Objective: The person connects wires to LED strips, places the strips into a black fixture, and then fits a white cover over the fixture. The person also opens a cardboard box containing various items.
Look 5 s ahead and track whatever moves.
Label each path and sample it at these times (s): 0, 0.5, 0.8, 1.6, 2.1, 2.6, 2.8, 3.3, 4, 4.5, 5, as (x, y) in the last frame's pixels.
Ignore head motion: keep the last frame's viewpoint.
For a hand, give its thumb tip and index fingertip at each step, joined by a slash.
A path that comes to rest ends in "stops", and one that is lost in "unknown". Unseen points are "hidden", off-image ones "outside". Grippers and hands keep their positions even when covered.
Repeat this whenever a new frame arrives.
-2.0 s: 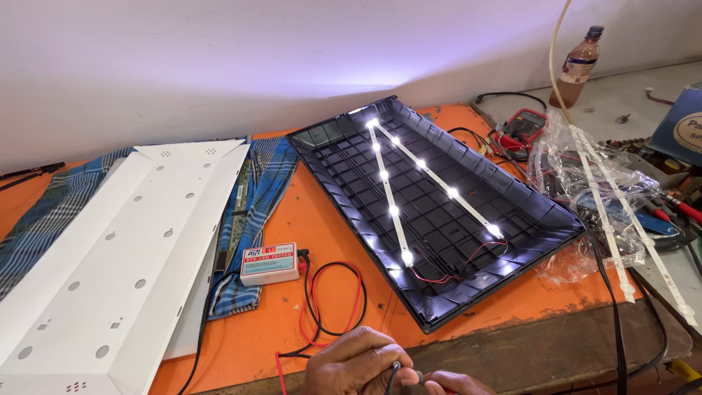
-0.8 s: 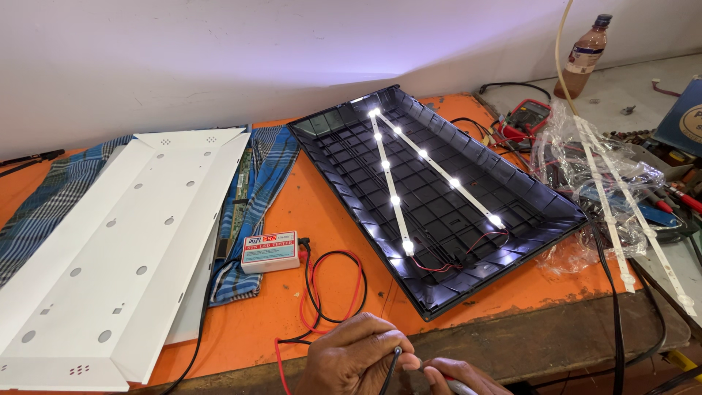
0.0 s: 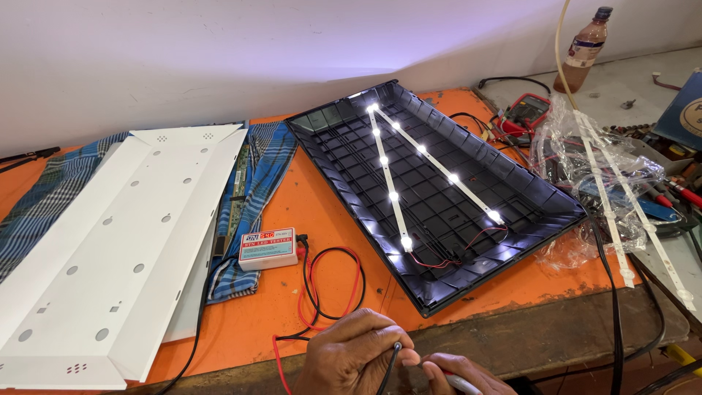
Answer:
grey test probe with red lead: (453, 380) (454, 380) (455, 380) (453, 377) (447, 369) (438, 359) (438, 354) stops
left hand: (420, 352)/(410, 335) (417, 355)/(410, 337) (403, 347)/(405, 340) (405, 346)/(404, 336) (410, 345)/(405, 338) (407, 324)/(405, 318) (410, 325)/(406, 314) (411, 321)/(406, 308) (406, 328)/(404, 315) (405, 336)/(403, 325) (405, 333)/(403, 321)
right hand: (429, 358)/(431, 355) (429, 358)/(431, 356) (433, 356)/(436, 355) (432, 365)/(434, 358) (427, 361)/(430, 352) (421, 352)/(426, 346) (421, 348)/(426, 348) stops

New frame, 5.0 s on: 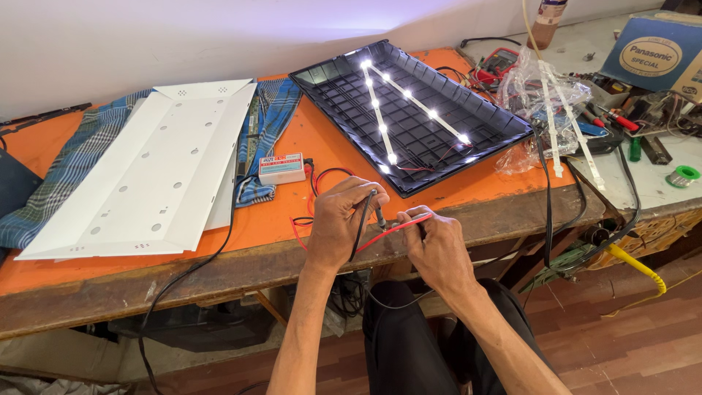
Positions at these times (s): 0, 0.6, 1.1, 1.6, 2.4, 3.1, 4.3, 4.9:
grey test probe with black lead: (378, 212) (361, 179) (357, 213) (369, 222) (366, 222) (352, 214) (352, 214) (337, 219)
grey test probe with red lead: (411, 219) (410, 218) (413, 217) (419, 230) (412, 236) (399, 227) (399, 227) (402, 246)
left hand: (386, 196)/(385, 193) (368, 169)/(368, 166) (353, 222)/(366, 195) (383, 213)/(385, 209) (371, 193)/(373, 188) (263, 288)/(268, 312) (325, 296)/(321, 296) (396, 244)/(397, 232)
right hand: (401, 215)/(402, 221) (400, 215)/(408, 231) (400, 213)/(401, 217) (406, 225)/(405, 220) (406, 237)/(401, 223) (427, 229)/(405, 211) (441, 197)/(432, 175) (448, 194)/(433, 185)

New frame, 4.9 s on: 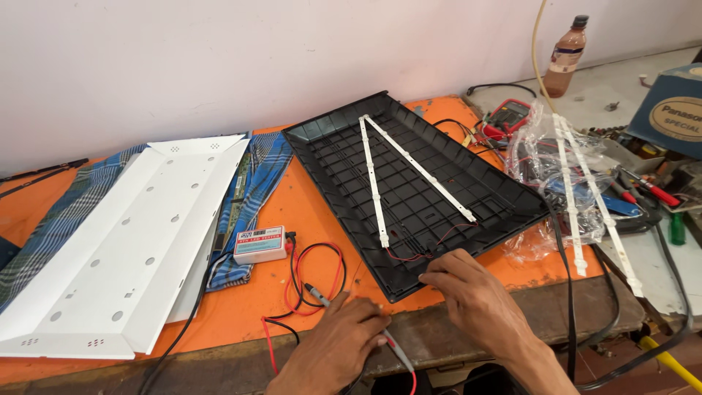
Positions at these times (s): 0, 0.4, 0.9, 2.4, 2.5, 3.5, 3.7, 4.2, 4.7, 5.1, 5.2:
grey test probe with black lead: (322, 300) (324, 319) (321, 296) stops
grey test probe with red lead: (393, 345) (367, 331) (332, 312) stops
left hand: (384, 344)/(386, 327) (348, 318)/(348, 314) (373, 237)/(396, 228) (370, 233)/(383, 231) (370, 230)/(380, 231) (396, 228)/(412, 224) (397, 233)/(412, 228) stops
right hand: (445, 288)/(427, 276) (430, 279)/(425, 268) (443, 210)/(447, 193) (425, 243)/(421, 233) (414, 248)/(413, 238) (422, 234)/(421, 232) (418, 248)/(419, 238) (417, 251)/(422, 241) (419, 253)/(423, 246) (418, 251)/(419, 242) (418, 250)/(420, 240)

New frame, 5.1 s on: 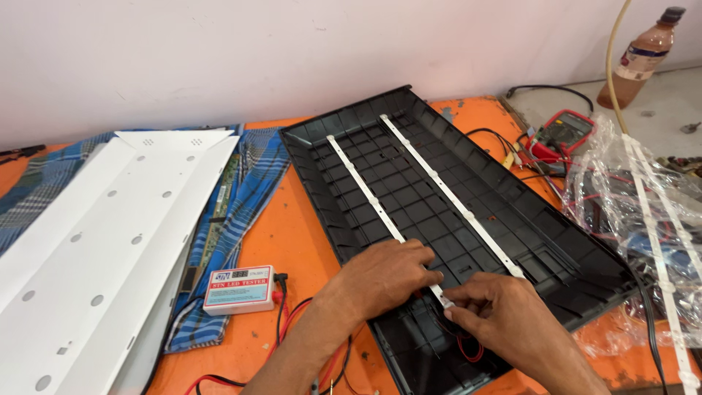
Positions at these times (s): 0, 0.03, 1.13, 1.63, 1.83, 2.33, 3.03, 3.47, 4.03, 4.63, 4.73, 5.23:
left hand: (420, 284)/(438, 281) (420, 284)/(437, 281) (418, 283)/(428, 284) (417, 277)/(444, 255) (408, 252)/(429, 226) (390, 251)/(388, 235) (397, 253)/(392, 234) (399, 247)/(395, 217) (400, 254)/(399, 233) (377, 253)/(399, 229) (378, 253)/(399, 230) (378, 257)/(402, 238)
right hand: (444, 311)/(445, 295) (444, 311)/(446, 294) (458, 316)/(454, 299) (462, 307)/(461, 289) (450, 313)/(452, 283) (446, 321)/(446, 293) (454, 322)/(450, 308) (462, 310)/(459, 298) (456, 314)/(455, 304) (456, 313)/(459, 305) (452, 315)/(454, 306) (452, 316)/(451, 307)

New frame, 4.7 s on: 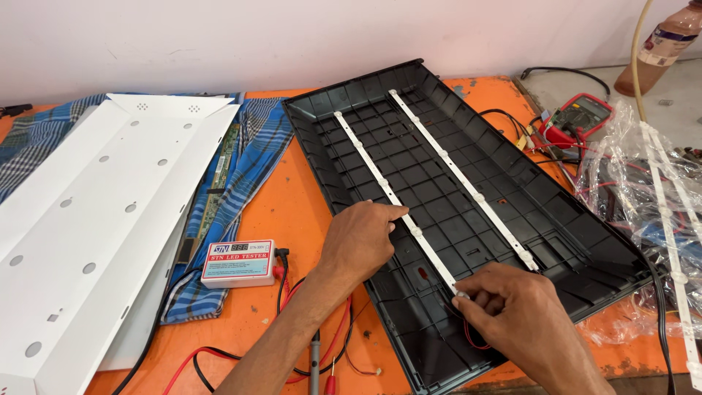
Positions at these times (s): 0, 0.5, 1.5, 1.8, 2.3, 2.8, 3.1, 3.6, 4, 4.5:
white LED strip: (457, 173) (457, 173) (457, 173) (460, 171) (462, 170) (460, 172) (457, 177) (458, 178) (461, 178) (456, 188)
left hand: (383, 232)/(406, 210) (382, 236)/(408, 218) (384, 236)/(402, 227) (383, 237)/(404, 226) (380, 239)/(402, 227) (384, 237)/(404, 226) (383, 237)/(403, 226) (385, 236)/(404, 227) (391, 230)/(403, 225) (362, 213)/(366, 177)
right hand: (456, 297)/(459, 289) (457, 299)/(455, 290) (463, 293)/(455, 279) (505, 253)/(521, 236) (520, 247)/(524, 233) (519, 251)/(526, 235) (515, 255)/(521, 239) (517, 257)/(522, 243) (532, 247)/(539, 231) (587, 246)/(602, 220)

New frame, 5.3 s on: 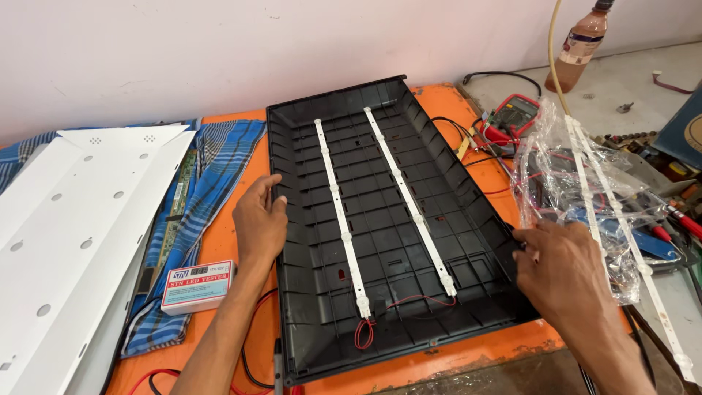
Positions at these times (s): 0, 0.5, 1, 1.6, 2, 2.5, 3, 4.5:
black plastic fixture tray: (391, 219) (381, 212) stops
left hand: (283, 199)/(277, 177) (301, 208)/(293, 180) (357, 251)/(344, 216) (364, 262)/(345, 223) (362, 251)/(345, 211) (309, 214)/(286, 175) (342, 257)/(355, 230) (359, 297)/(365, 288)
right hand: (520, 255)/(520, 234) (504, 243)/(512, 226) (422, 261)/(408, 223) (425, 256)/(408, 217) (436, 245)/(421, 200) (525, 265)/(533, 252) (506, 286)/(508, 275) (384, 322)/(380, 313)

